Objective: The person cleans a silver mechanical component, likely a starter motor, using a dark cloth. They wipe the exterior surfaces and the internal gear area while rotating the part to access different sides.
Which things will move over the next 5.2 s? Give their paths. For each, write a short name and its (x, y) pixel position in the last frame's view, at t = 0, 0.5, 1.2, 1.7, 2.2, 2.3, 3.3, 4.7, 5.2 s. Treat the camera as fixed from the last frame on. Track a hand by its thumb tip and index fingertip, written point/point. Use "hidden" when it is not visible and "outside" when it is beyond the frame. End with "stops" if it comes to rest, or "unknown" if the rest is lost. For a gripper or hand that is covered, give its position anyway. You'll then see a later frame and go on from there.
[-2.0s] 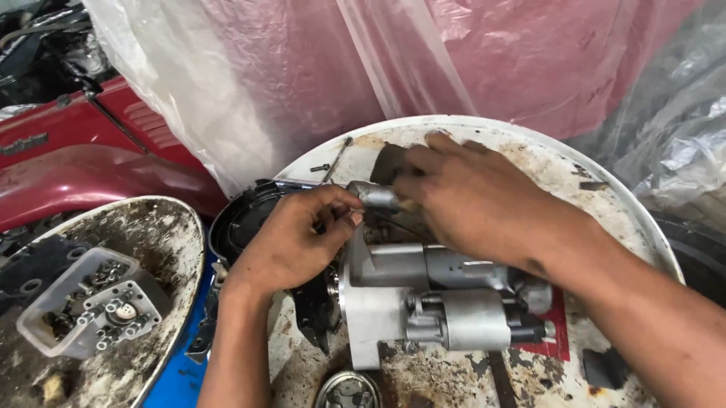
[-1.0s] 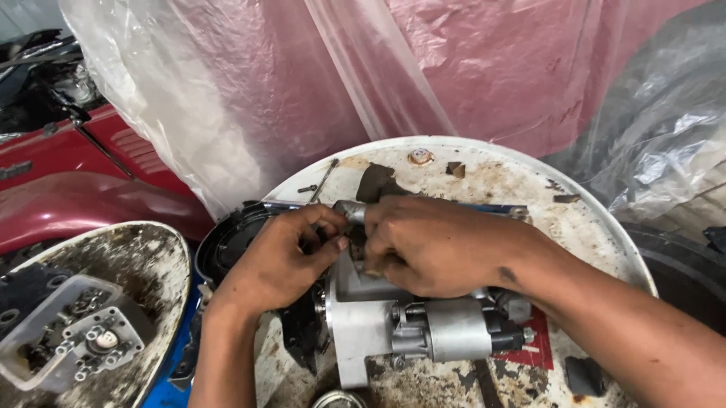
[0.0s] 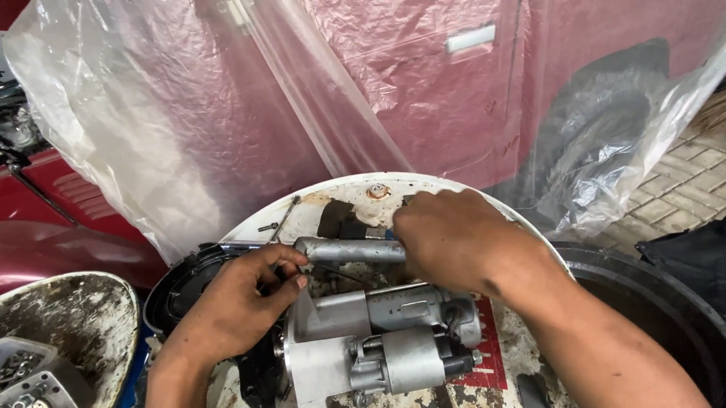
silver starter motor: (374, 334) (373, 336) (362, 339) (364, 331) (358, 337) (359, 337) (351, 347) (340, 354) (331, 363)
dirty yellow-brown cleaning rag: (364, 291) (386, 292) (414, 403) (301, 402) (371, 370) (365, 375) (348, 344) (287, 331) (297, 347)
left hand: (305, 281)/(312, 271) (305, 282)/(310, 269) (300, 282)/(308, 278) (295, 284)/(305, 287) (296, 282)/(305, 287) (295, 281)/(303, 288) (290, 282)/(303, 286) (292, 316)/(300, 295) (289, 285)/(303, 291)
right hand: (425, 256)/(441, 267) (384, 277)/(369, 280) (425, 369)/(393, 400) (320, 396)/(305, 400) (390, 396)/(360, 374) (383, 387)/(367, 374) (365, 365)/(354, 358) (324, 339)/(289, 345) (343, 378)/(305, 369)

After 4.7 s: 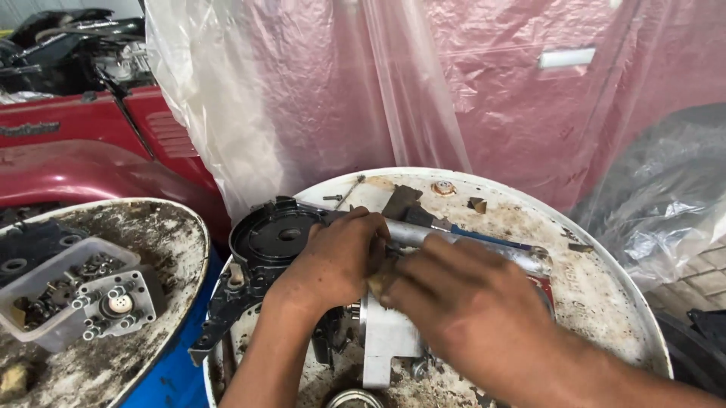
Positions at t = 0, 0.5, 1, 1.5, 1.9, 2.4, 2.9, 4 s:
silver starter motor: (411, 320) (399, 326) (442, 310) (446, 311) (382, 316) (443, 310) (444, 314) (422, 294)
dirty yellow-brown cleaning rag: (382, 280) (381, 299) (384, 306) (387, 315) (390, 323) hidden hidden hidden
left hand: (372, 274)/(382, 257) (374, 245)/(383, 254) (375, 246)/(385, 255) (374, 248)/(386, 255) (376, 257)/(386, 259) (375, 245)/(386, 243) (377, 245)/(386, 246) (401, 225)/(395, 237)
right hand: (413, 296)/(387, 291) (421, 338)/(388, 320) (391, 368)/(408, 380) outside (386, 383)/(377, 349) outside (353, 394)/(371, 372) (418, 348)/(434, 349)

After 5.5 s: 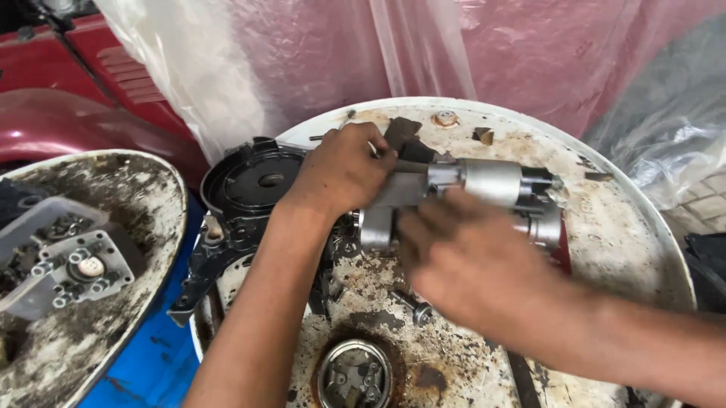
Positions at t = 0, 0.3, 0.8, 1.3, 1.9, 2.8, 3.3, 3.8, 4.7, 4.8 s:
dirty yellow-brown cleaning rag: hidden (451, 248) (507, 257) (510, 230) (518, 245) hidden hidden (496, 261) (463, 232) (504, 246)
left hand: (395, 155)/(391, 162) (397, 154)/(392, 168) (407, 153)/(391, 165) (405, 154)/(392, 169) (409, 152)/(396, 168) (407, 156)/(401, 166) (404, 155)/(393, 165) (407, 155)/(383, 172) stops
right hand: (431, 256)/(424, 259) (471, 268)/(447, 269) (542, 280)/(502, 271) (562, 250)/(508, 239) (554, 278)/(508, 255) (507, 250)/(455, 248) (565, 279)/(520, 278) (565, 277)/(510, 267) (500, 246)/(458, 234) (544, 273)/(506, 260)

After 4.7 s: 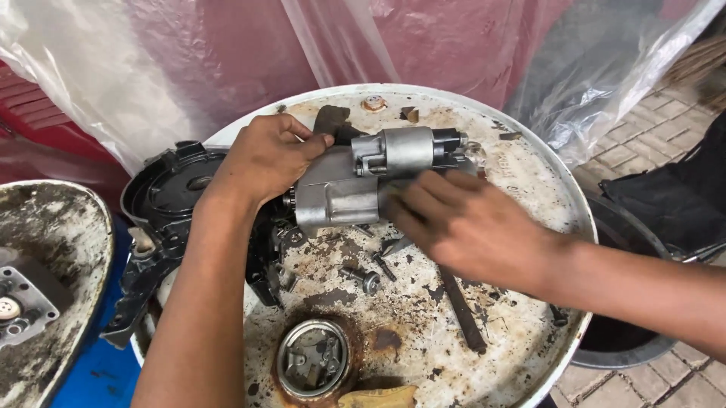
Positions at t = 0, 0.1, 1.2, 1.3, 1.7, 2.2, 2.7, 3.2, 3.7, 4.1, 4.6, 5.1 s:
dirty yellow-brown cleaning rag: (391, 202) (430, 209) (531, 160) (509, 144) (487, 165) (477, 184) (478, 188) (463, 192) (497, 207) (425, 185) (387, 194) (392, 148)
left hand: (333, 138)/(318, 154) (333, 139)/(318, 153) (337, 136)/(324, 151) (338, 137)/(328, 150) (340, 136)/(325, 153) (338, 134)/(325, 152) (342, 137)/(330, 148) (342, 136)/(327, 155) (340, 135)/(325, 152) (336, 132)/(328, 152) (348, 135)/(329, 152) (345, 135)/(326, 152)
right hand: (425, 209)/(386, 204) (466, 226)/(433, 221) (532, 177)/(510, 154) (498, 154)/(477, 152) (497, 163)/(491, 169) (484, 204)/(473, 206) (509, 198)/(501, 207) (480, 210)/(466, 215) (527, 236)/(546, 269) (496, 209)/(424, 191) (417, 225)/(384, 216) (429, 208)/(419, 222)

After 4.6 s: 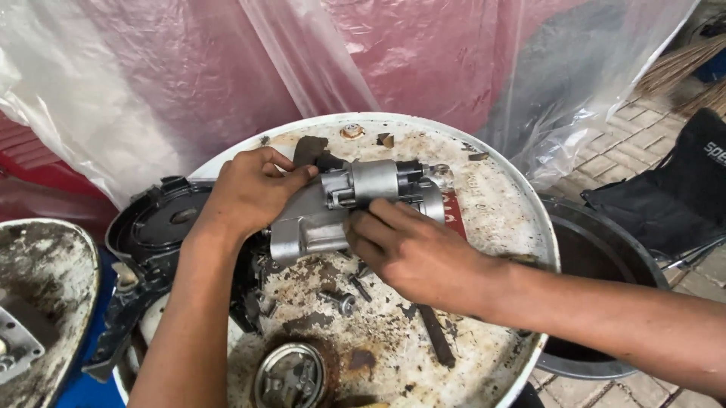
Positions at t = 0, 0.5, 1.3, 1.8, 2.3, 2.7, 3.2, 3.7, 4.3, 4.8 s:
silver starter motor: (354, 206) (354, 208) (351, 211) (358, 185) (367, 188) (365, 192) (364, 194) (362, 193) (356, 202) (356, 202)
dirty yellow-brown cleaning rag: (354, 219) (356, 177) (360, 109) (347, 123) (354, 120) stops
left hand: (316, 166)/(301, 182) (314, 166)/(297, 183) (301, 162)/(300, 178) (315, 156)/(306, 132) (356, 201)/(336, 158) (356, 212)/(337, 157) (359, 212)/(334, 160) (361, 210)/(338, 159) (370, 203)/(341, 148) (351, 251)/(304, 147)
right hand: (384, 246)/(352, 240) (392, 230)/(384, 244) (345, 110)/(345, 99) (333, 122)/(339, 112) (340, 119)/(343, 112) stops

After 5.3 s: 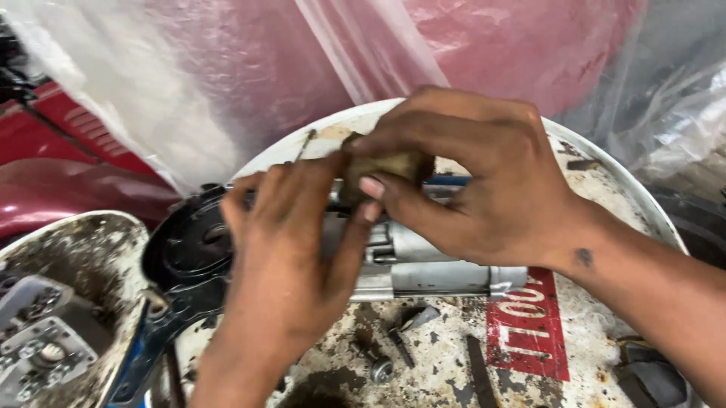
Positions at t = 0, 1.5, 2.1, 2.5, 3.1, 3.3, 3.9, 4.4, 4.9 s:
silver starter motor: (395, 258) (400, 249) (396, 239) (405, 230) (401, 235) (400, 236) (396, 233) (401, 231) (392, 234)
dirty yellow-brown cleaning rag: (383, 168) (345, 276) (359, 275) (402, 263) (447, 279) (491, 274) (488, 269) (407, 277) (486, 265)
left hand: (371, 213)/(356, 162) (335, 295)/(329, 282) (340, 295)/(343, 296) (394, 280)/(409, 272) (403, 308)/(451, 278) (470, 302)/(493, 280) (466, 292)/(494, 277) (379, 303)/(401, 293) (485, 283)/(488, 241)
right hand: (360, 181)/(355, 152) (369, 166)/(363, 148) (374, 167)/(372, 143) (379, 158)/(372, 147) (377, 160)/(371, 154) (382, 159)/(373, 152) (388, 141)/(383, 142) (385, 142)/(380, 143) (383, 148)/(375, 150)

